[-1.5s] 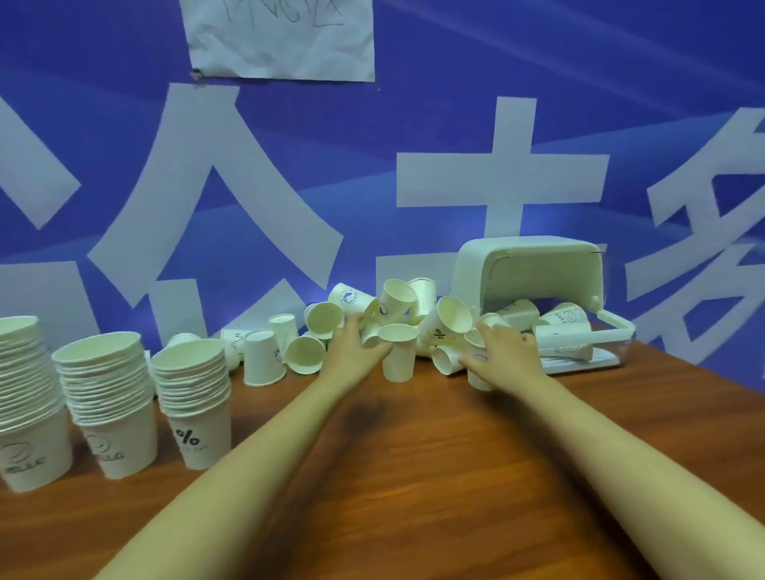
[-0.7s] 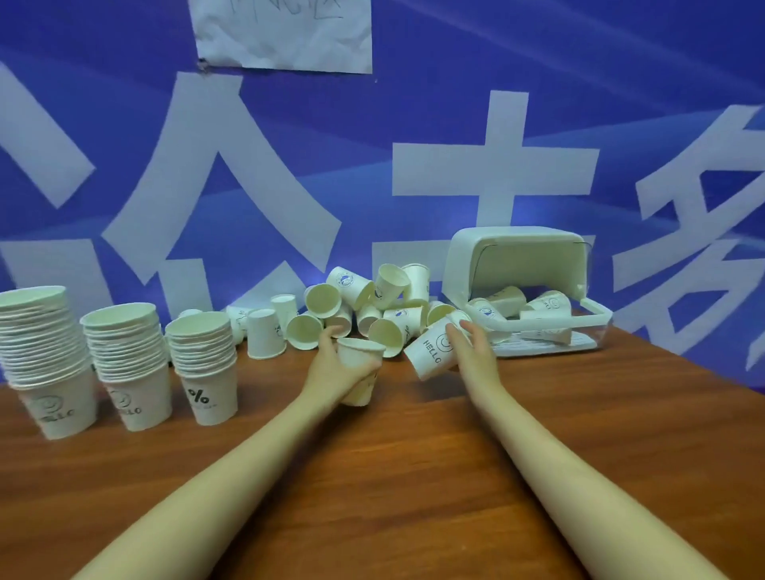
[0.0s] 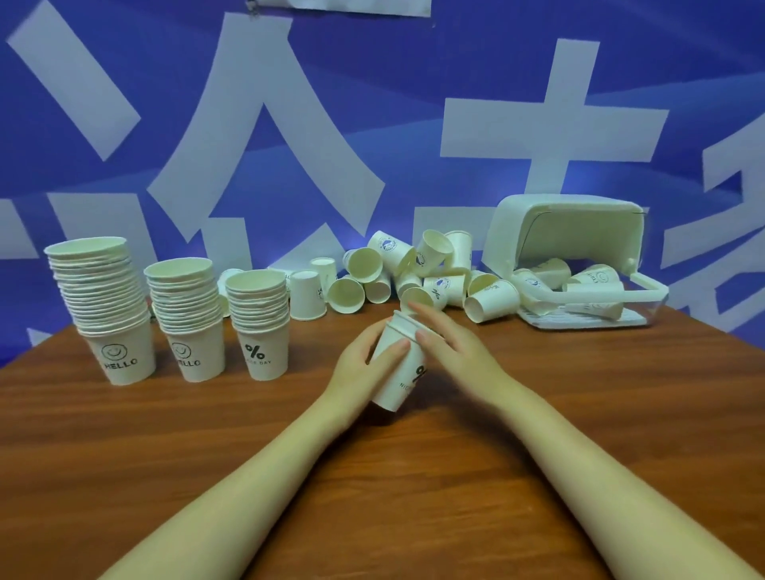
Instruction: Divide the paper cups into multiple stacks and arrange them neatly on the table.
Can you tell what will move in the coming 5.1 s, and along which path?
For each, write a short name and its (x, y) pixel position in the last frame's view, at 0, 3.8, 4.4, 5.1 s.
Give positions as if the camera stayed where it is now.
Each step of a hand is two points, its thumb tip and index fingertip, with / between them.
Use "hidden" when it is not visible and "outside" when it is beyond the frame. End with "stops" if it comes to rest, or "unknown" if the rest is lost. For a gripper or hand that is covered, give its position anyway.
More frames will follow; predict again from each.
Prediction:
white paper cup with % print (base of a growing stack): (396, 373) (454, 343) (407, 383) (395, 355)
white paper cup with line drawing: (416, 299) (384, 342) (379, 297) hidden
left hand: (405, 342)/(405, 323) (393, 332)/(375, 316) (383, 300)/(344, 253) (401, 337)/(379, 296)
right hand: (413, 329)/(405, 303) (447, 325)/(469, 298) (401, 369)/(404, 314) (424, 343)/(424, 311)

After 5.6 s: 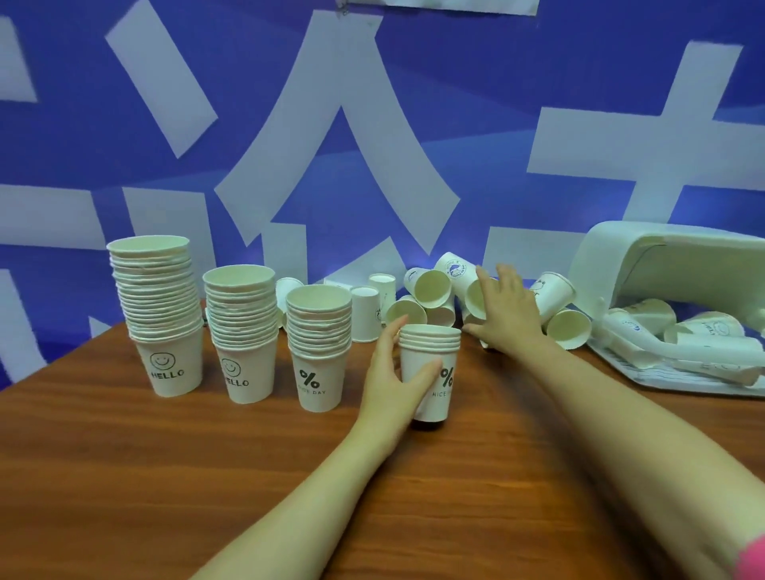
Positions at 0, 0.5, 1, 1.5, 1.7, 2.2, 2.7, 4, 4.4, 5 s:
white paper cup with % print (base of a growing stack): (429, 380) (441, 387) (502, 434) (509, 419) (497, 420) (534, 397) (605, 380) (504, 413) (506, 404) (422, 366)
white paper cup with blue logo: (482, 298) (520, 275) (544, 358) (525, 362) hidden hidden hidden hidden hidden hidden
white paper cup with blue logo: (518, 330) (518, 330) (518, 330) (518, 330) (518, 330) (518, 330) (529, 329) (495, 332) (492, 344) hidden
white paper cup with dark lettering: (550, 295) (550, 295) (550, 295) (550, 295) (550, 295) (550, 295) (550, 295) (550, 295) (550, 295) (478, 326)
left hand: (439, 363)/(412, 315) (452, 372)/(428, 317) (517, 412)/(503, 353) (530, 411)/(500, 334) (504, 398)/(486, 345) (515, 347)/(520, 316) (537, 346)/(530, 309) (490, 347)/(478, 305) (503, 387)/(484, 338) (432, 349)/(396, 294)
right hand: (465, 325)/(482, 270) (524, 273)/(541, 255) (581, 348)/(551, 357) (547, 379)/(527, 335) (514, 411)/(521, 345) (533, 391)/(569, 329) (610, 368)/(667, 344) (512, 404)/(517, 347) (526, 392)/(520, 350) (467, 348)/(474, 309)

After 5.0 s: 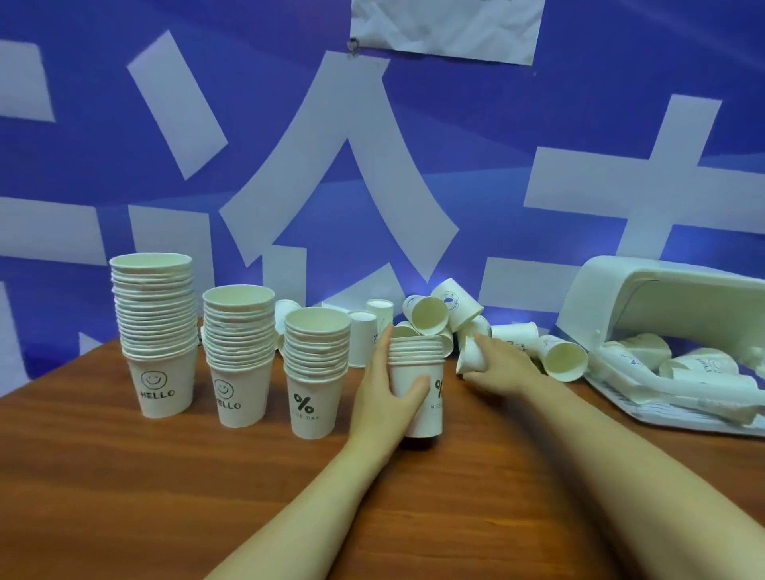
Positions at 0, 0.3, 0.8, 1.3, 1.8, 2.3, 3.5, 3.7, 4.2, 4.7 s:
white paper cup with % print (base of a growing stack): (418, 393) (422, 392) (562, 482) (503, 436) (569, 422) (589, 413) (500, 478) (496, 463) (406, 407) (427, 423)
white paper cup with dark lettering: (475, 355) (488, 358) (604, 372) (509, 366) (562, 356) hidden hidden hidden hidden hidden
white paper cup: (427, 313) (427, 313) (427, 313) (427, 313) (427, 313) (430, 314) (472, 384) (476, 373) hidden hidden
white paper cup with blue logo: (455, 303) (455, 303) (455, 303) (455, 303) (455, 303) (455, 303) (455, 303) (455, 303) (455, 303) (478, 316)
left hand: (429, 376)/(395, 320) (433, 375)/(399, 328) (578, 466)/(555, 393) (518, 417)/(500, 345) (483, 365)/(490, 338) (442, 343)/(438, 296) (491, 395)/(477, 343) (479, 397)/(472, 367) (422, 371)/(378, 317) (444, 387)/(414, 333)
right hand: (464, 376)/(471, 338) (474, 356)/(501, 325) (637, 360)/(640, 353) (540, 396)/(536, 360) (553, 404)/(598, 342) (580, 388)/(628, 347) (490, 462)/(486, 375) (492, 439)/(492, 376) (471, 348)/(475, 325) (485, 295)/(486, 300)

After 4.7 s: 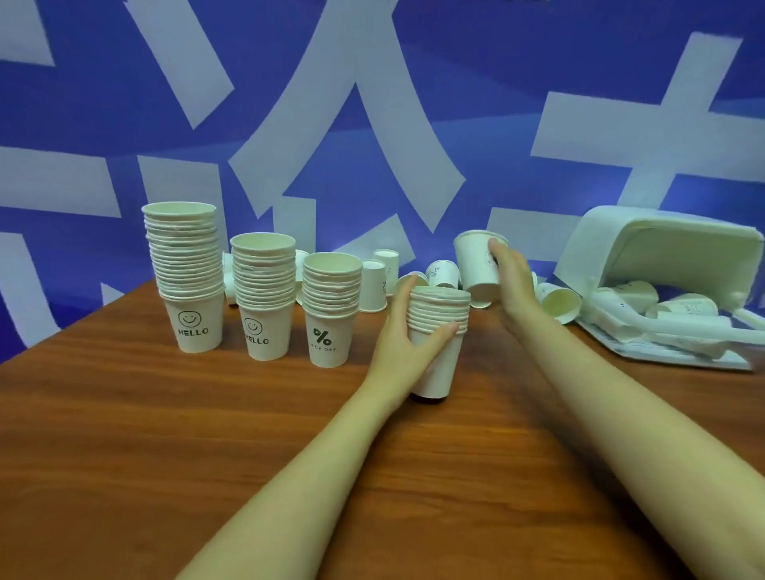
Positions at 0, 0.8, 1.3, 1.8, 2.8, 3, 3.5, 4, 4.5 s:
white paper cup with % print (base of a growing stack): (435, 353) (518, 356) (552, 342) (544, 348) (504, 378) (500, 375) (467, 340) (469, 334) (481, 343)
white paper cup with blue logo: (480, 264) (522, 296) hidden hidden hidden hidden hidden hidden hidden
white paper cup with green print: (412, 282) (412, 282) (423, 285) (442, 282) (507, 304) (507, 301) hidden hidden hidden
white paper cup with small print: (558, 303) (558, 303) (558, 303) (558, 303) (558, 303) (558, 303) (558, 303) (544, 296) (568, 292)
left hand: (450, 323)/(424, 275) (480, 314)/(484, 291) (439, 304)/(419, 268) (439, 271)/(417, 258) (510, 298)/(522, 281) (504, 299)/(510, 289) (475, 303)/(441, 262) (491, 316)/(463, 262) (495, 309)/(474, 264)
right hand: (488, 242)/(489, 248) (520, 339)/(546, 295) (537, 328)/(579, 285) (536, 324)/(566, 293) (508, 353)/(508, 310) (504, 350)/(507, 313) (559, 316)/(568, 302) (524, 310)/(551, 287) (555, 305)/(594, 276)

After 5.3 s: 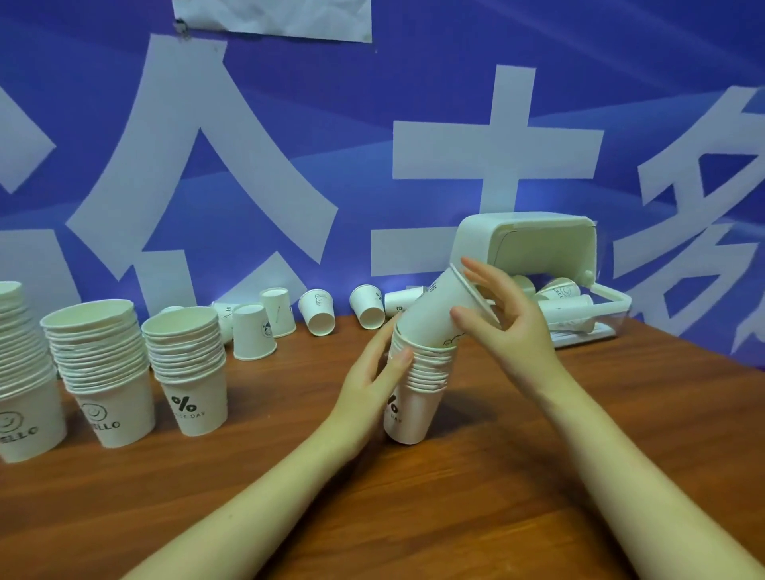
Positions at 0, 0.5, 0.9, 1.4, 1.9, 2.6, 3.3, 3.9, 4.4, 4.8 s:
white paper cup with % print (base of a growing stack): (416, 398) (426, 398) (459, 362) (494, 343) (476, 350) (492, 344) (397, 403) (316, 377) stops
white paper cup with small print: (443, 311) (434, 329) hidden hidden hidden hidden hidden hidden hidden hidden
white paper cup with black lettering: (404, 300) (404, 300) (404, 300) (417, 304) (421, 314) (417, 293) (369, 332) hidden hidden hidden
white paper cup with % print: (368, 306) (368, 306) (368, 306) (368, 306) (368, 306) (368, 306) (368, 306) (368, 306) (351, 296) (344, 263)
left hand: (413, 349)/(411, 313) (406, 345)/(410, 318) (373, 328)/(374, 307) (419, 316)/(428, 280) (423, 320)/(427, 308) (436, 282)/(416, 258) (377, 345)/(358, 307) (335, 348)/(281, 297) (326, 343)/(286, 301) (324, 344)/(302, 303)
right hand: (450, 311)/(458, 261) (427, 334)/(428, 289) (438, 341)/(476, 290) (475, 317)/(520, 284) (456, 322)/(494, 283) (488, 304)/(514, 285) (401, 353)/(382, 324) (361, 304)/(385, 283) (342, 308)/(357, 306) (341, 276)/(348, 258)

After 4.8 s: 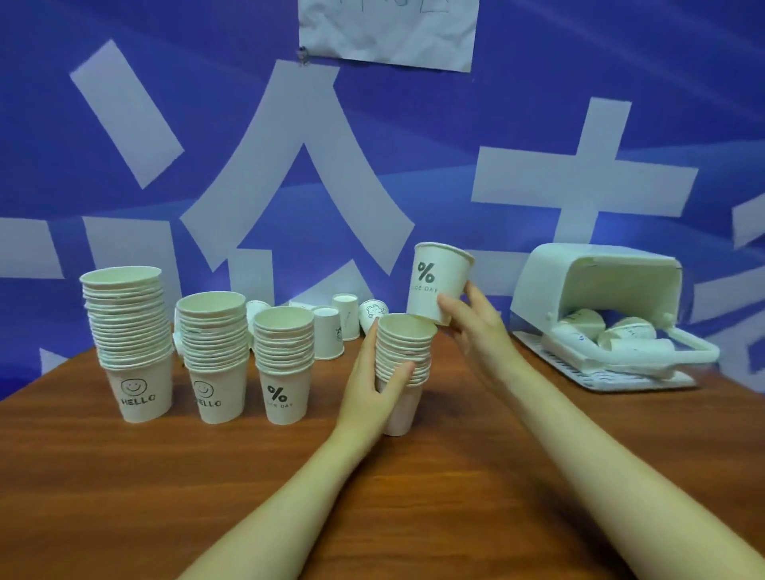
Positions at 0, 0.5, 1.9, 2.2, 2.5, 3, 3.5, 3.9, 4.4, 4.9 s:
white paper cup with % print (base of a growing stack): (402, 383) (412, 392) hidden (366, 392) (371, 397) (389, 410) (391, 403) (481, 369) (468, 366) (468, 368)
white paper cup with % print: (438, 282) (420, 323) hidden hidden hidden hidden hidden hidden hidden hidden
white paper cup with line drawing: (373, 315) (373, 315) hidden (393, 297) (419, 277) (410, 314) (396, 332) hidden hidden hidden
white paper cup with blue logo: (327, 332) (327, 332) (327, 332) (327, 332) (327, 332) (327, 332) (327, 332) (327, 332) (346, 329) (424, 270)
right hand: (436, 295)/(436, 276) (418, 343)/(455, 281) unknown

